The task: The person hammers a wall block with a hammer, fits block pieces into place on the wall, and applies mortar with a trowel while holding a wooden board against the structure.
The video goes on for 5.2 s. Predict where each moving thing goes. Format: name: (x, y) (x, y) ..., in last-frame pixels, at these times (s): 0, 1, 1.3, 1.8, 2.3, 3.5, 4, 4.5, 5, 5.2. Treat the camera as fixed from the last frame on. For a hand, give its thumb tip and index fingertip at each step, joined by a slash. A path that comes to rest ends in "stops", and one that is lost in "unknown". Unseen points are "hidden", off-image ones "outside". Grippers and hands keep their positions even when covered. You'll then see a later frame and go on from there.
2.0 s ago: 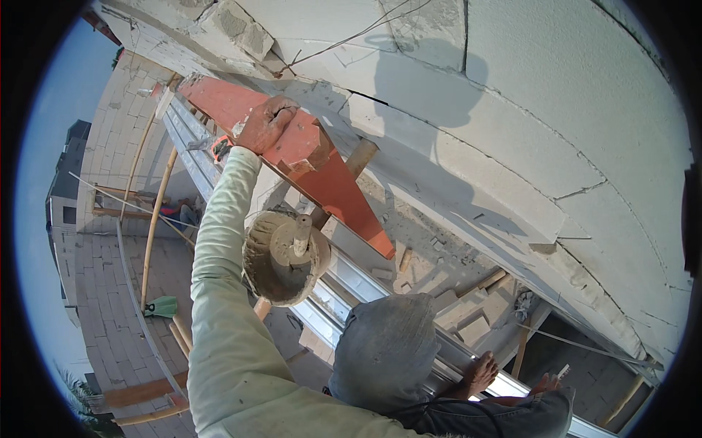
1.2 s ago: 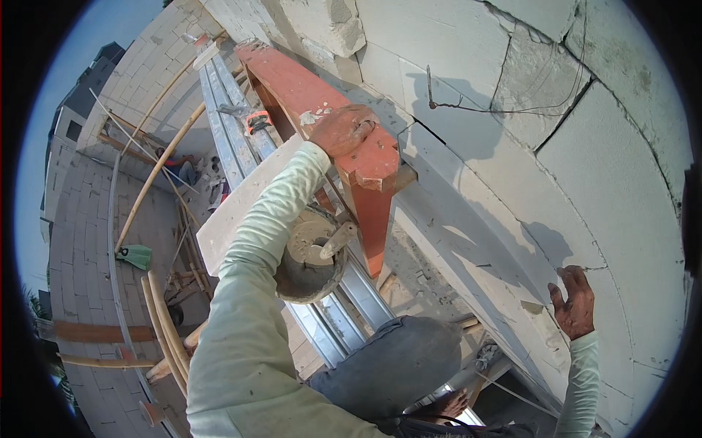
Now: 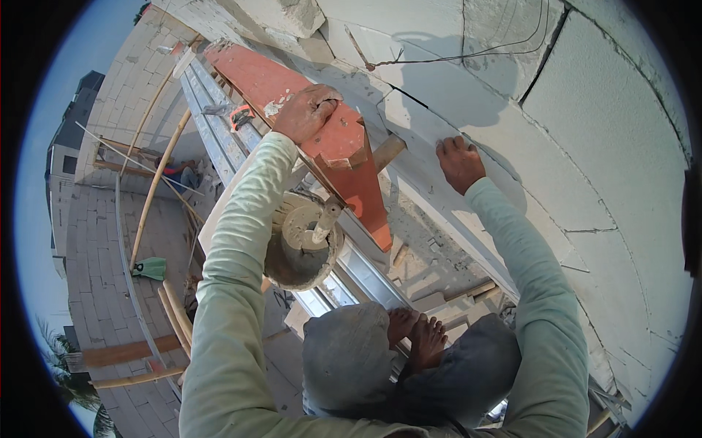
red wooden trestle: (280, 93) (292, 97) (300, 97) (291, 105) (286, 105) (286, 103) (291, 96) (309, 78) (333, 77) (332, 82)
left hand: (332, 100)/(337, 96) (343, 107)/(347, 98) (346, 107)/(347, 98) (336, 114)/(339, 101) (334, 114)/(338, 104) (335, 115)/(339, 102) (345, 111)/(348, 102) (369, 92)/(371, 88) (388, 93)/(390, 87) (364, 102)/(363, 85)
right hand: (447, 156)/(444, 144) (401, 108)/(395, 94) (358, 81)/(351, 72) (396, 114)/(397, 111) (375, 88)/(373, 84) (367, 112)/(366, 108) (384, 137)/(381, 129) (415, 148)/(414, 146) (495, 257)/(495, 252) (507, 291)/(509, 281)

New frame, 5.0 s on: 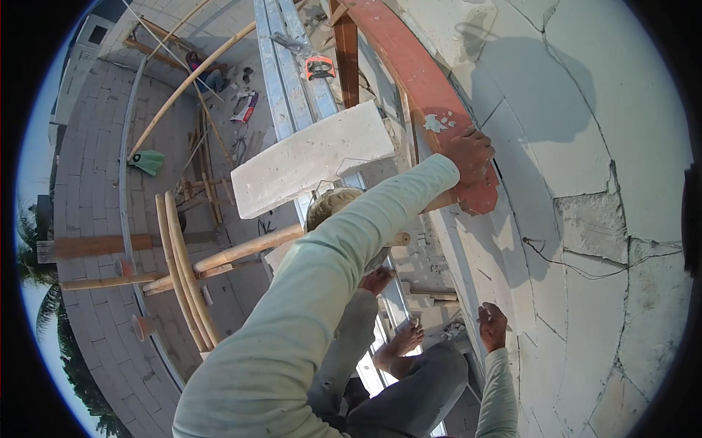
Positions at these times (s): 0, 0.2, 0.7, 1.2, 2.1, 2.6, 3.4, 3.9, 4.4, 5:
left hand: (484, 161)/(487, 154) (471, 174)/(478, 160) (239, 349)/(242, 342) (258, 431)/(262, 425) (220, 424)/(226, 413) (169, 388)/(173, 374) (243, 401)/(248, 396) (77, 110)/(84, 110) (126, 53)/(130, 56) (119, 98)/(122, 99)
right hand: (483, 306)/(484, 301) (483, 338)/(486, 331) unknown

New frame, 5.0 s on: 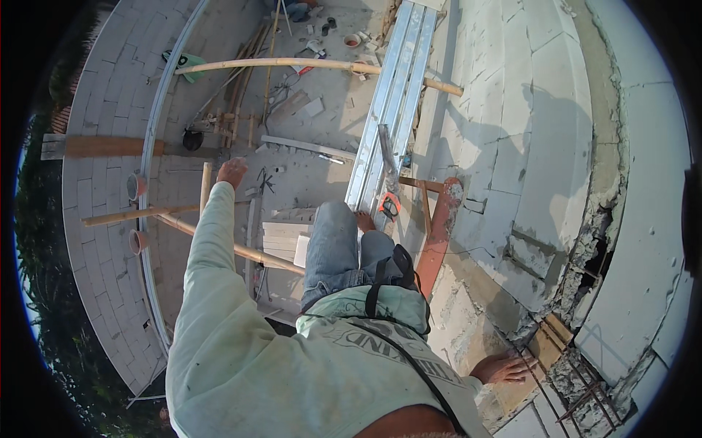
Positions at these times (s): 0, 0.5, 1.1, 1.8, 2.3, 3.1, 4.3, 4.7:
left hand: (240, 169)/(242, 167) (254, 168)/(252, 160) (262, 198)/(259, 193) (273, 105)/(272, 104) (311, 27)/(305, 28) (329, 97)/(329, 97) (379, 16)/(373, 21) (387, 21)/(380, 28)
right hand: (509, 348)/(528, 350) (461, 295)/(465, 286) (486, 165)/(487, 156) (507, 120)/(510, 117) (519, 75)/(520, 74) (513, 45)/(514, 45) outside outside

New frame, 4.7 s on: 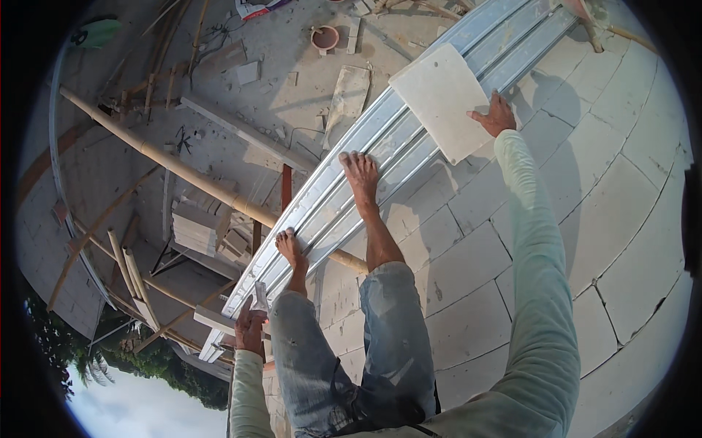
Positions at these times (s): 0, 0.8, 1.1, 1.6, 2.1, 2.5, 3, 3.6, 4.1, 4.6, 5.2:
short white concrete block: (444, 101) (412, 126) (395, 143) (403, 152) (413, 231) (271, 308) (206, 321) (208, 321) (228, 325) (241, 326) (239, 330)
left hand: (260, 311)/(252, 293) (258, 300)/(250, 282) (259, 313)/(253, 299) (282, 369)/(274, 359) (323, 420)/(316, 418) outside (332, 437)/outside outside unknown
right hand: (470, 111)/(494, 88) (419, 143)/(438, 124) (419, 168)/(434, 128) (420, 173)/(432, 133) (435, 260)/(452, 193) (317, 341)/(276, 304) (224, 341)/(175, 318) (212, 331)/(185, 318) (230, 327)/(219, 327) (238, 325)/(234, 331) (239, 325)/(232, 334)

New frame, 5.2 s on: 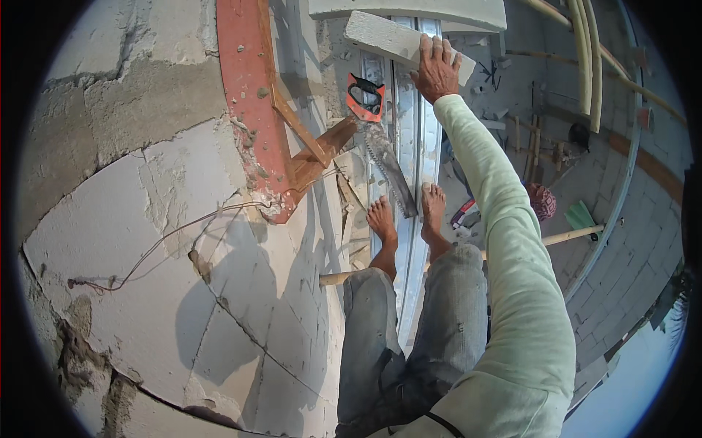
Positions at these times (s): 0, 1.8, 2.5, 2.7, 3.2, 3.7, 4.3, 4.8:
red wooden trestle: (250, 82) (250, 82) (250, 82) (250, 82) (243, 94) (246, 83) (236, 51) (253, 51)
broken-edged concrete block piece: hidden (500, 140) (404, 113) (355, 87) (374, 111) (326, 112) (307, 120) (351, 112)
right hand: (412, 69)/(425, 34) (512, 138)/(506, 136) (445, 128)/(433, 101) (395, 100)/(387, 73) (407, 116)/(401, 91) (364, 115)/(360, 81) (339, 128)/(340, 86) (389, 124)/(387, 87)

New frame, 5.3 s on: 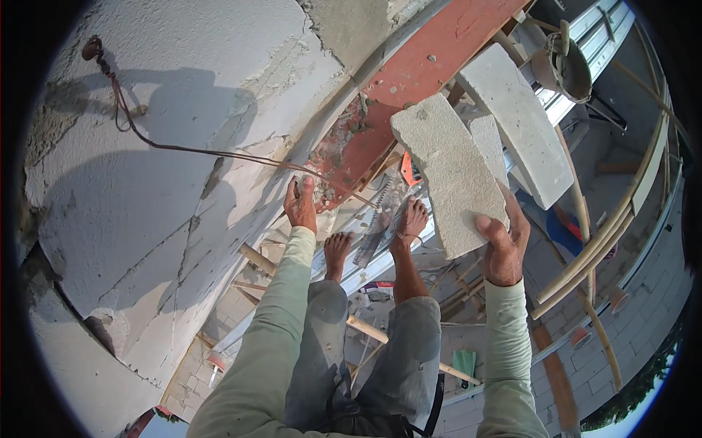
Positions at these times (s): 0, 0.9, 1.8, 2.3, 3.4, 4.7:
red wooden trestle: (422, 71) (452, 41) (462, 37) (444, 48) (430, 39) (403, 55)
broken-edged concrete block piece: (450, 173) (389, 84) (395, 83) (384, 88) (410, 96) (495, 234)
left hand: (308, 175)/(297, 172) (317, 187)/(316, 184) (324, 187)/(317, 181) (300, 177)/(302, 175) (305, 138)/(304, 136) (372, 72)/(361, 69)
right hand: (485, 223)/(487, 178) (392, 49)/(416, 54) (390, 37)/(434, 44) (391, 50)/(420, 56) (424, 86)/(440, 83) (518, 264)/(512, 254)

